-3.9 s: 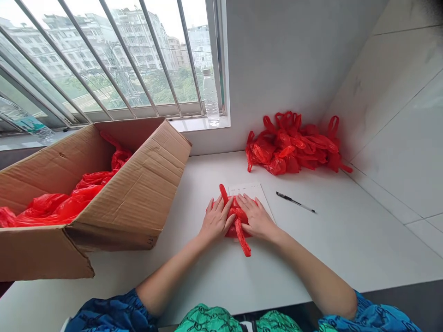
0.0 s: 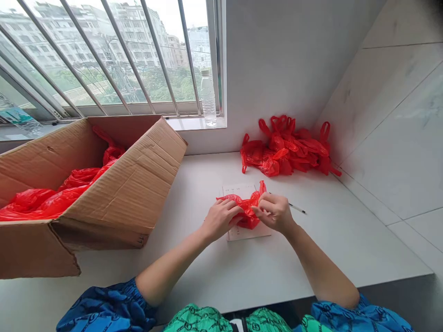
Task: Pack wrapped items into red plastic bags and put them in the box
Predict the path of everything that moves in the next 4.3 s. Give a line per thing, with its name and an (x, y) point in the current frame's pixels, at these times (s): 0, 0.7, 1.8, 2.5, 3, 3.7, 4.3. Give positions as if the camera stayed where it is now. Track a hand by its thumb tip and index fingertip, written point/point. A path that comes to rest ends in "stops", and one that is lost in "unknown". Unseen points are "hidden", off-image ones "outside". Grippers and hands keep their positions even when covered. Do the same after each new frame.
left hand: (243, 216)/(242, 215) (222, 208)/(222, 197) (215, 216)/(222, 204) (234, 229)/(235, 224) (227, 217)/(230, 209) (229, 216)/(228, 205) (221, 208)/(228, 202)
right hand: (253, 204)/(260, 213) (252, 205)/(251, 203) (288, 191)/(302, 174) (248, 232)/(242, 204) (252, 223)/(246, 205) (242, 216)/(240, 201) (249, 211)/(243, 190)

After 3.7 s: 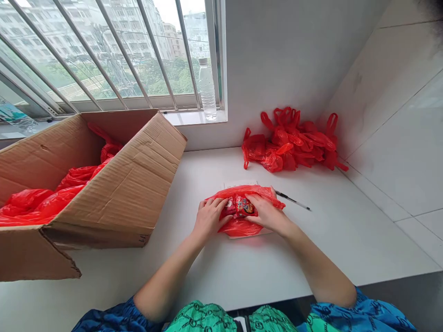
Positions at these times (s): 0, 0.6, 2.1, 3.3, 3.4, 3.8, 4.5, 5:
red plastic bag: (241, 211) (242, 205) (248, 204) (246, 206) (246, 206) (246, 206) (245, 191) (249, 192)
left hand: (231, 213)/(230, 202) (222, 206)/(229, 199) (225, 206)/(222, 192) (233, 219)/(239, 209) (229, 214)/(233, 202) (213, 213)/(206, 210) (195, 155)/(200, 157) (252, 188)/(243, 165)
right hand: (245, 214)/(242, 198) (251, 208)/(246, 187) (263, 198)/(262, 194) (254, 201)/(253, 190) (255, 199)/(252, 189) (289, 200)/(295, 189) (295, 150)/(283, 147) (255, 168)/(244, 168)

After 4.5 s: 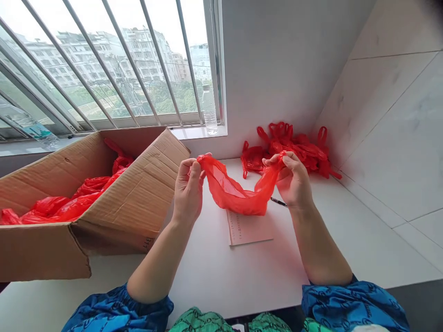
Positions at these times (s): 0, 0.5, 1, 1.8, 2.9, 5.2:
cardboard box: (96, 199) (96, 199) (96, 199) (96, 199) (96, 199) (93, 234)
red plastic bag: (241, 194) (245, 195) (241, 203) (238, 207) (238, 212) hidden
left hand: (198, 163)/(203, 165) (248, 193)/(240, 173) (230, 183)/(235, 195) (210, 192)/(210, 190) (238, 209)/(242, 200) unknown
right hand: (282, 159)/(273, 157) (249, 175)/(240, 174) (240, 189)/(236, 188) (273, 214)/(275, 218) (238, 217)/(237, 198) (126, 295)/(133, 265)

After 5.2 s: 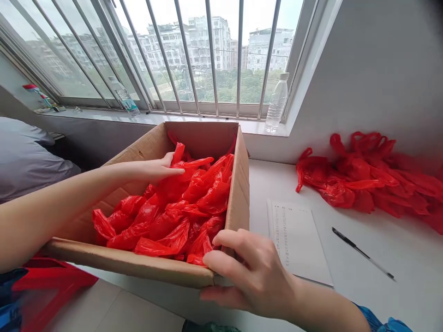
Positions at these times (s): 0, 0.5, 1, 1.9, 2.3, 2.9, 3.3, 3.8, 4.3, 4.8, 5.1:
cardboard box: (166, 205) (164, 204) (164, 205) (171, 172) (169, 175) stops
red plastic bag: hidden (178, 172) (177, 166) (183, 149) stops
red plastic bag: (315, 172) (315, 172) (315, 172) (315, 172) (318, 164) (286, 193) (290, 237) (286, 230) stops
right hand: (204, 296)/(208, 262) (206, 295)/(206, 262) (204, 294)/(207, 262) (189, 223)/(190, 194) (292, 185)/(295, 179) (321, 197)/(313, 191) (322, 223)/(316, 219) (310, 233)/(314, 239) (288, 234)/(292, 214) stops

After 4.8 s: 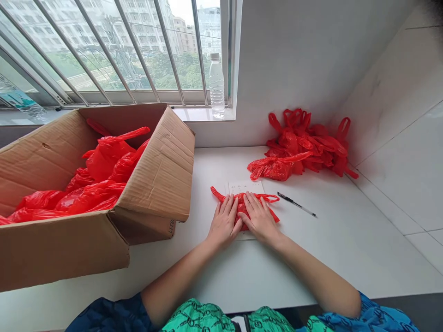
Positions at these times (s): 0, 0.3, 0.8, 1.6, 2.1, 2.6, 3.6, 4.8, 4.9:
left hand: (241, 218)/(239, 199) (242, 219)/(240, 199) (240, 217)/(239, 200) (227, 206)/(222, 212) (222, 197)/(220, 203) (222, 197)/(221, 201) (248, 226)/(244, 200) (256, 236)/(253, 220) (256, 235)/(252, 223)
right hand: (239, 214)/(243, 197) (240, 215)/(243, 198) (243, 212)/(243, 197) (258, 198)/(258, 203) (264, 191)/(261, 200) (266, 192)/(263, 199) (245, 212)/(246, 192) (267, 197)/(260, 194) (266, 200)/(259, 199)

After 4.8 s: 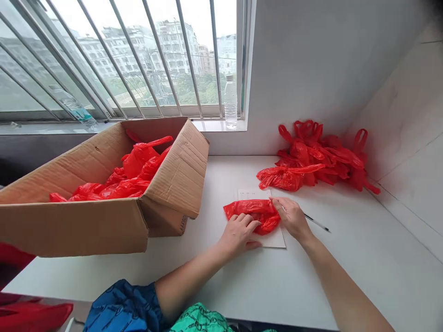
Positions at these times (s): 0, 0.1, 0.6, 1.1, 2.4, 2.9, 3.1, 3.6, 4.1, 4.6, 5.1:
cardboard box: (125, 187) (125, 187) (125, 187) (125, 187) hidden hidden hidden (136, 174) stops
red plastic bag: (253, 215) (254, 217) (174, 257) (91, 143) (135, 171) hidden hidden hidden hidden hidden hidden
red plastic bag: (282, 178) (282, 178) (282, 178) (282, 178) (282, 178) (279, 172) (278, 172) (252, 183) (242, 204) stops
left hand: (262, 241)/(260, 225) (262, 240)/(258, 227) (122, 201)/(134, 207) (97, 118)/(78, 126) unknown
right hand: (274, 202)/(268, 200) (273, 205)/(267, 204) (268, 212)/(262, 212) (266, 210)/(262, 211) (264, 206)/(260, 207) (281, 181)/(279, 177) (279, 183)/(279, 176) (266, 185)/(260, 183) (255, 207)/(254, 200) (270, 201)/(266, 201) (255, 211)/(250, 199)

